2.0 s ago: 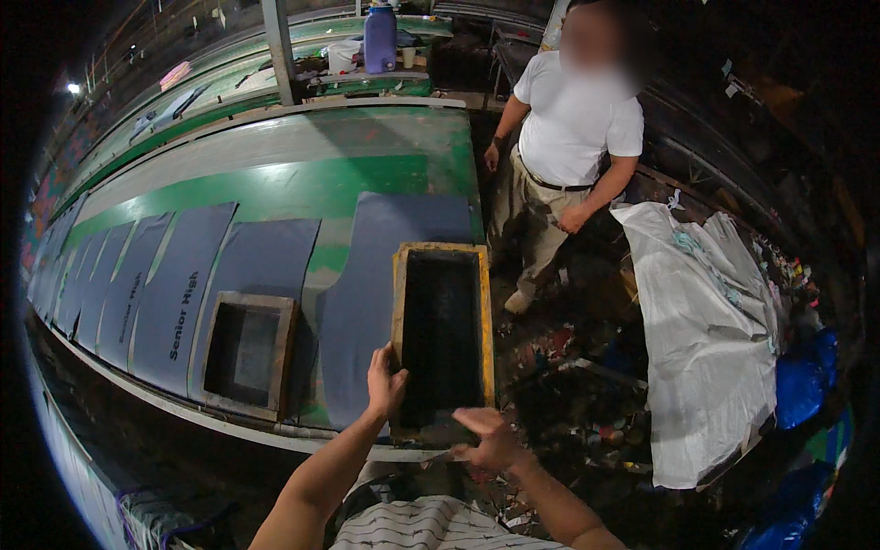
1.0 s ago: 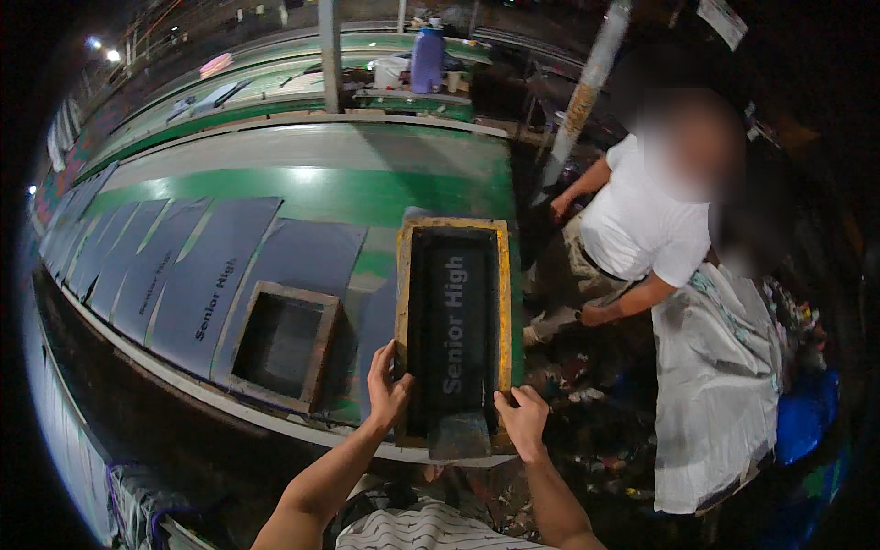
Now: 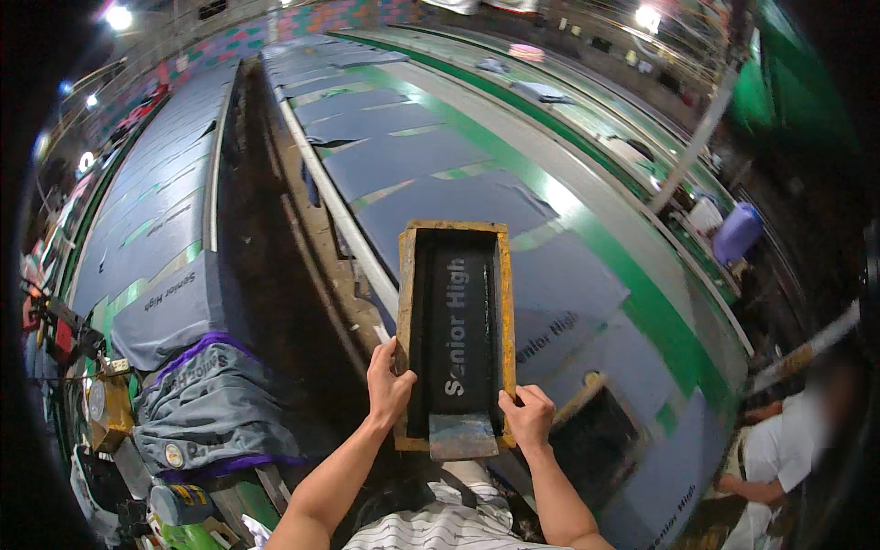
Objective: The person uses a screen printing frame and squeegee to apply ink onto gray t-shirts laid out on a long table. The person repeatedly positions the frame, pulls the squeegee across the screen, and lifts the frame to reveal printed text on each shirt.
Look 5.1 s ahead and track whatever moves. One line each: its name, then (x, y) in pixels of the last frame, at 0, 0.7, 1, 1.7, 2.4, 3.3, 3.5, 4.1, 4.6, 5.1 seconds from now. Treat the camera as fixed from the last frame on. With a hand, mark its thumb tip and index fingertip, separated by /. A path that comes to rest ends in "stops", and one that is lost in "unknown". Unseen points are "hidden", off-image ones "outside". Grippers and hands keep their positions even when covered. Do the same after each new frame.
yellow wooden screen printing frame: (457, 334) (355, 208) (350, 175) (387, 156) (406, 172) (406, 174) (404, 172) (404, 179) stops
small gray squeegee: (462, 436) (354, 266) (335, 220) (341, 181) (355, 192) (352, 194) (353, 191) (354, 196) stops
left hand: (408, 374)/(397, 338) (322, 242)/(314, 221) (318, 201)/(315, 185) (354, 165)/(364, 153) (377, 94)/(384, 85) (325, 46)/(335, 22) (384, 98)/(391, 85) (374, 182)/(382, 172) stops
right hand: (504, 395)/(515, 393) (390, 244)/(399, 244) (373, 206)/(382, 206) (379, 179)/(387, 188) (391, 194)/(391, 205) (390, 195)/(389, 206) (388, 193)/(389, 205) (389, 199)/(392, 209) (384, 202)/(386, 211) (383, 205)/(387, 214)

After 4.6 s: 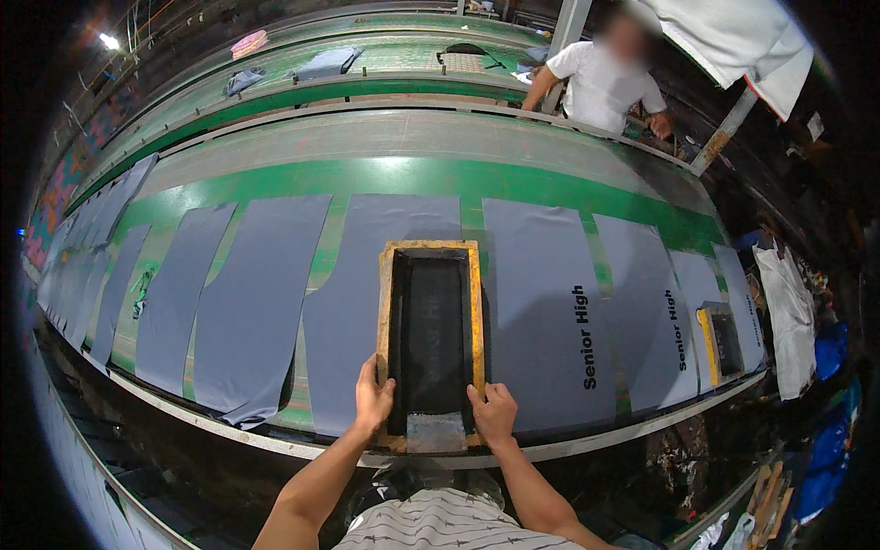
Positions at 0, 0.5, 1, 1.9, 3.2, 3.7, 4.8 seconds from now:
small gray squeegee: (436, 432) (432, 432) (429, 433) (430, 433) (432, 331) (431, 264) (435, 430)
right hand: (469, 390)/(481, 394) (468, 392)/(480, 393) (463, 395)/(472, 391) (467, 392)/(479, 388) (444, 348)/(438, 338) (442, 267)/(446, 264) (469, 408)/(487, 385)

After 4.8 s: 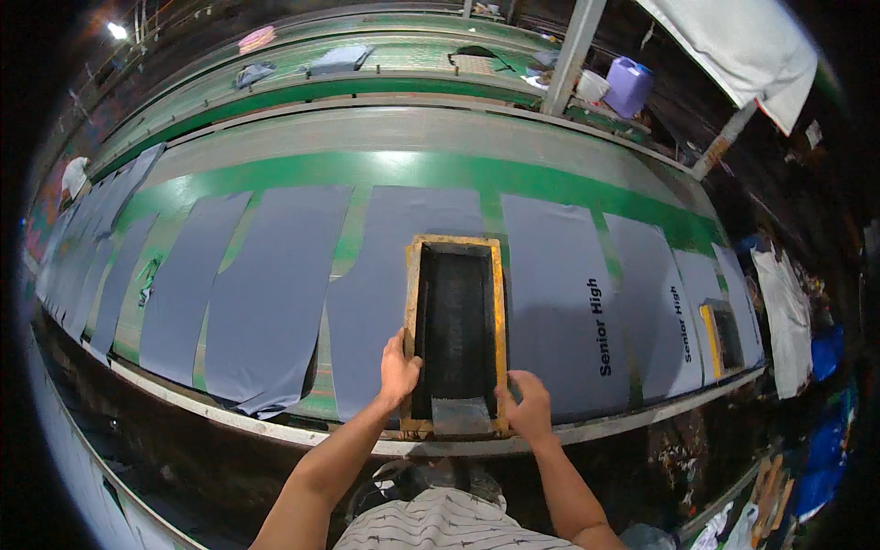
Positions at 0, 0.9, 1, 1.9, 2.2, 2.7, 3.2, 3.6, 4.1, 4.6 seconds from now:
yellow wooden screen printing frame: (457, 335) (380, 293) (348, 285) (275, 282) (282, 285) (290, 312) (296, 322) (298, 324) stops
small gray squeegee: (461, 415) (379, 397) (343, 383) (265, 365) (274, 366) (284, 395) (292, 404) (295, 405) (296, 405) (295, 391)
left hand: (417, 360)/(399, 329) (335, 331)/(325, 293) (305, 319)/(297, 281) (238, 306)/(234, 277) (244, 309)/(239, 281) (253, 338)/(249, 308) (262, 347)/(258, 317) stops
right hand: (494, 392)/(510, 370) (431, 351)/(446, 350) (424, 340)/(426, 344) (307, 407)/(333, 395) (314, 409)/(343, 396) (353, 371)/(356, 367) (336, 378)/(342, 363) (337, 379)/(342, 363) (336, 381)/(345, 365) (298, 406)/(292, 387)

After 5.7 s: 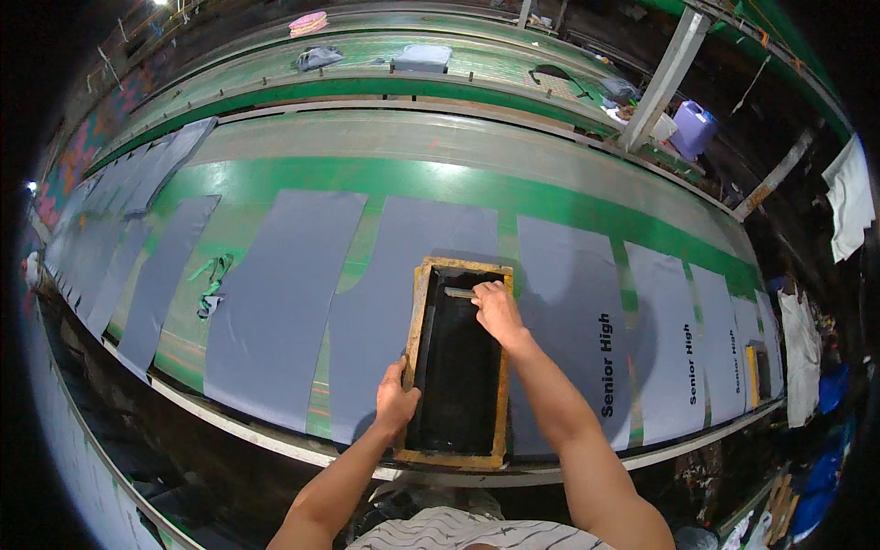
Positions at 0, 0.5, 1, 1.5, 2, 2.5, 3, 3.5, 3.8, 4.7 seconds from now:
yellow wooden screen printing frame: (458, 360) (456, 362) (456, 362) (457, 363) (462, 353) (360, 325) (302, 331) (300, 337) (302, 338) (307, 342)
small gray squeegee: (465, 293) (463, 302) (450, 440) (455, 447) (453, 452) (353, 425) (292, 416) stops
left hand: (413, 389)/(402, 356) (412, 391)/(400, 359) (412, 386)/(400, 355) (413, 386)/(401, 351) (410, 386)/(398, 350) (317, 354)/(307, 316) (267, 351)/(261, 320) (265, 357)/(260, 328) stops
right hand: (477, 302)/(476, 294) (474, 308)/(479, 305) (468, 462)/(459, 446) (499, 412)/(517, 402) (496, 413)/(506, 410) (393, 389)/(407, 387) (325, 387)/(339, 387) (321, 392)/(335, 392) (322, 393)/(335, 393) (282, 438)/(283, 411)

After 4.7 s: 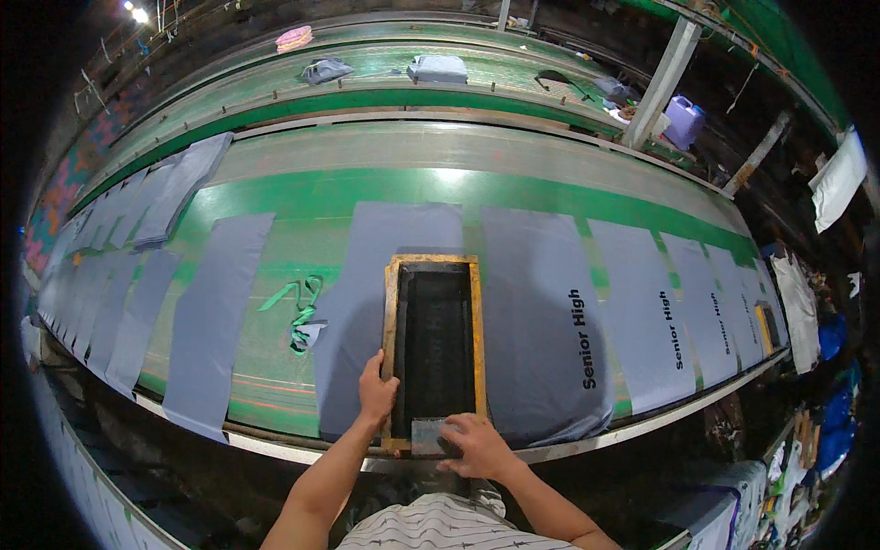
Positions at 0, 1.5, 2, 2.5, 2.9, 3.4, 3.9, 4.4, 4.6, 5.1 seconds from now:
yellow wooden screen printing frame: (435, 353) (435, 350) (435, 349) (432, 350) (436, 348) (422, 332) (306, 323) (245, 333) (238, 332) (202, 327)
small gray squeegee: (436, 437) (436, 271) (433, 388) (438, 434) (441, 429) (431, 427) (312, 418) (250, 420) (245, 418) (205, 406)
left hand: (393, 379)/(380, 351) (397, 383)/(383, 354) (395, 379)/(381, 352) (395, 378)/(380, 349) (395, 376)/(380, 347) (378, 369)/(363, 335) (272, 356)/(263, 322) (219, 359)/(211, 330) (215, 361)/(207, 333) (183, 352)/(177, 325)
right hand: (446, 453)/(444, 426) (445, 275)/(448, 272) (453, 399)/(448, 393) (459, 436)/(468, 411) (472, 399)/(485, 396) (468, 390)/(479, 388) (343, 385)/(356, 385) (274, 391)/(290, 393) (264, 389)/(282, 392) (221, 379)/(234, 377)

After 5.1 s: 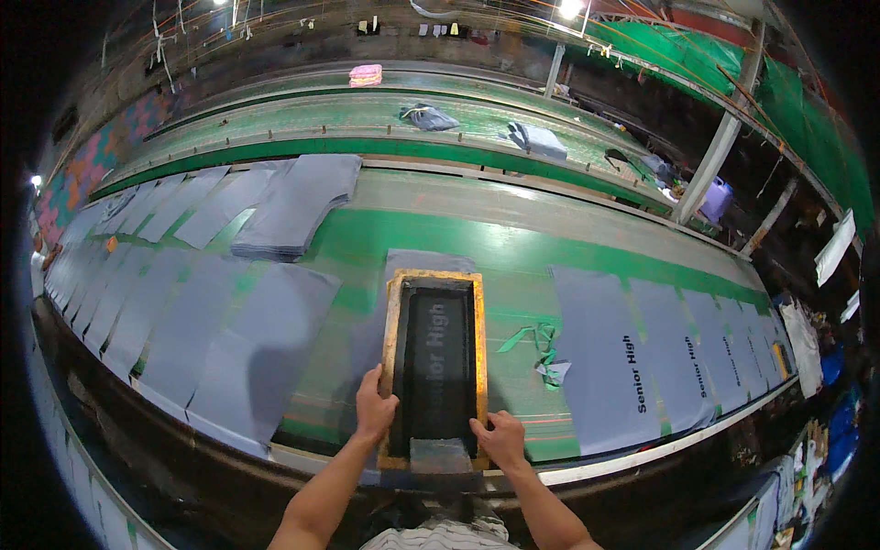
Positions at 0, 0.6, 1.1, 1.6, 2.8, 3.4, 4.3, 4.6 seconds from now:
yellow wooden screen printing frame: (436, 367) (421, 361) (452, 369) (451, 375) stops
small gray squeegee: (440, 455) (421, 445) (454, 451) (452, 456) (444, 458) (441, 459) (447, 459) (447, 454)
left hand: (390, 395)/(379, 363) (377, 385)/(368, 353) (408, 395)/(399, 365) (408, 402)/(399, 372) (403, 406)/(394, 376) (406, 406)/(397, 377) stops
right hand: (472, 422)/(483, 419) (455, 412)/(468, 414) (484, 419)/(495, 420) (483, 427)/(492, 428) (476, 431)/(488, 434) (451, 464)/(458, 440) (462, 466)/(455, 456) (464, 460)/(457, 448)

